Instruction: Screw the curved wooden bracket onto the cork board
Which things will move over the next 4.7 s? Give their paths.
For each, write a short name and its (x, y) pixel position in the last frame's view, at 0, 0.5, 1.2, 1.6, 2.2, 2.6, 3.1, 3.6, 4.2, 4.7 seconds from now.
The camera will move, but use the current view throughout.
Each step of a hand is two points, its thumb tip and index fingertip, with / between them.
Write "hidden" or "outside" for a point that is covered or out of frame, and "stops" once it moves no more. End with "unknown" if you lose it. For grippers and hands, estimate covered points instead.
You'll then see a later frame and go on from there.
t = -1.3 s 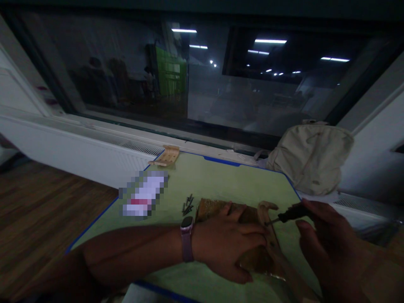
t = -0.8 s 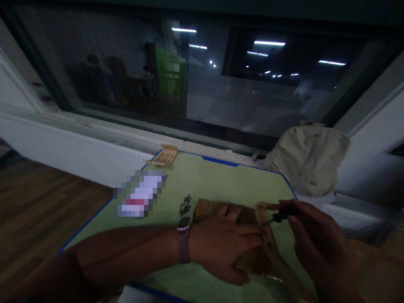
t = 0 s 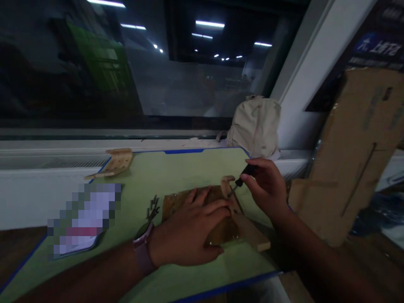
black-handled screwdriver: (242, 179) (243, 179) (240, 178) (244, 179) (243, 184) (241, 189) (243, 176) stops
right hand: (241, 174)/(245, 164) (240, 173)/(241, 163) (242, 176)/(241, 161) (237, 175)/(248, 164) (252, 178)/(242, 165) (240, 187)/(240, 174) (245, 167)/(243, 156) (243, 169)/(243, 154) (239, 171)/(242, 157) (241, 173)/(241, 158)

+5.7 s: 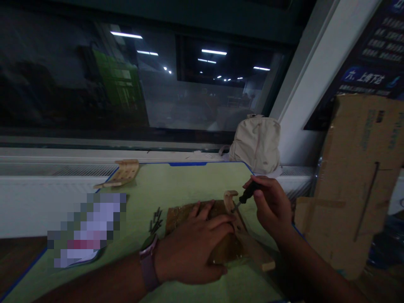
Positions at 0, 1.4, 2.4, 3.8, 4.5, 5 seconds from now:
left hand: (225, 281)/(235, 234) (217, 279)/(231, 236) (220, 272)/(235, 235) (223, 279)/(236, 236) (222, 272)/(235, 237) (218, 241)/(228, 230)
right hand: (252, 190)/(250, 180) (248, 190)/(247, 182) (250, 187)/(246, 178) (245, 190)/(244, 182) (249, 189)/(240, 178) (243, 188)/(237, 176)

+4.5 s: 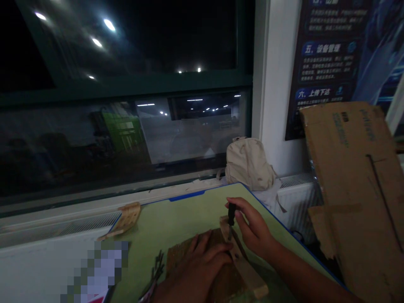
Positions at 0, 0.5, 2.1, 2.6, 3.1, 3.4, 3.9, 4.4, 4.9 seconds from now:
left hand: outside/(237, 268) (225, 278)/(233, 263) (231, 277)/(235, 262) (230, 282)/(237, 254) (230, 281)/(236, 263) (233, 279)/(234, 264) (229, 278)/(236, 264) (225, 274)/(232, 250) (225, 275)/(232, 256)
right hand: (236, 211)/(226, 202) (233, 210)/(226, 200) (235, 221)/(228, 215) unknown

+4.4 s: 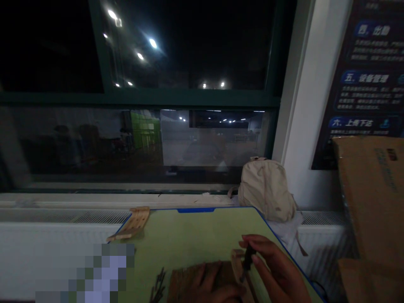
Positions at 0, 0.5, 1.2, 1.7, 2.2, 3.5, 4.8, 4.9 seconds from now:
left hand: outside/(239, 292) outside/(239, 299) outside/(239, 295) outside outside outside stops
right hand: (256, 256)/(248, 249) (257, 254)/(252, 243) (256, 257)/(252, 245) (252, 248)/(258, 245) (246, 249)/(252, 241) (251, 252)/(245, 238) (251, 254)/(247, 242) (248, 255)/(249, 241)

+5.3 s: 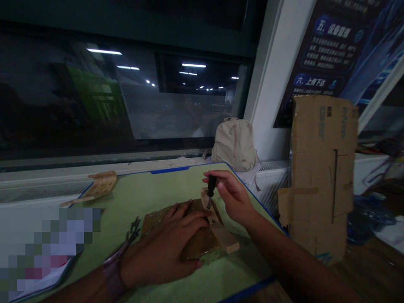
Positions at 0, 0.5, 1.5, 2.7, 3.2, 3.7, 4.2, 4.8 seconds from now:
black-handled screwdriver: (211, 189) (217, 188) (216, 192) (217, 190) (214, 189) (210, 194) (209, 197) (215, 195)
right hand: (217, 184)/(209, 176) (211, 184)/(214, 174) (207, 189)/(209, 180) (211, 186)/(211, 174) (211, 186)/(207, 173) (215, 188)/(203, 177) (214, 196)/(200, 182) (217, 192)/(206, 184)

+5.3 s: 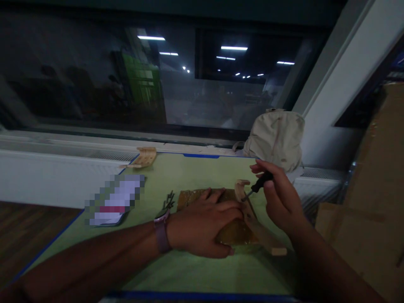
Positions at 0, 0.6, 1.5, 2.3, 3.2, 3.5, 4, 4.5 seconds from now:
left hand: (231, 259)/(243, 221) (234, 260)/(244, 222) (236, 252)/(243, 219) (233, 258)/(244, 220) (233, 258)/(243, 221) (233, 258)/(244, 222) (228, 257)/(244, 223) (226, 253)/(243, 223)
right hand: (263, 180)/(254, 162) (269, 178)/(259, 160) (268, 176)/(264, 167) (253, 181)/(266, 173) (269, 177)/(263, 170) (256, 182)/(261, 172) (261, 181)/(259, 173) (262, 183)/(254, 173)

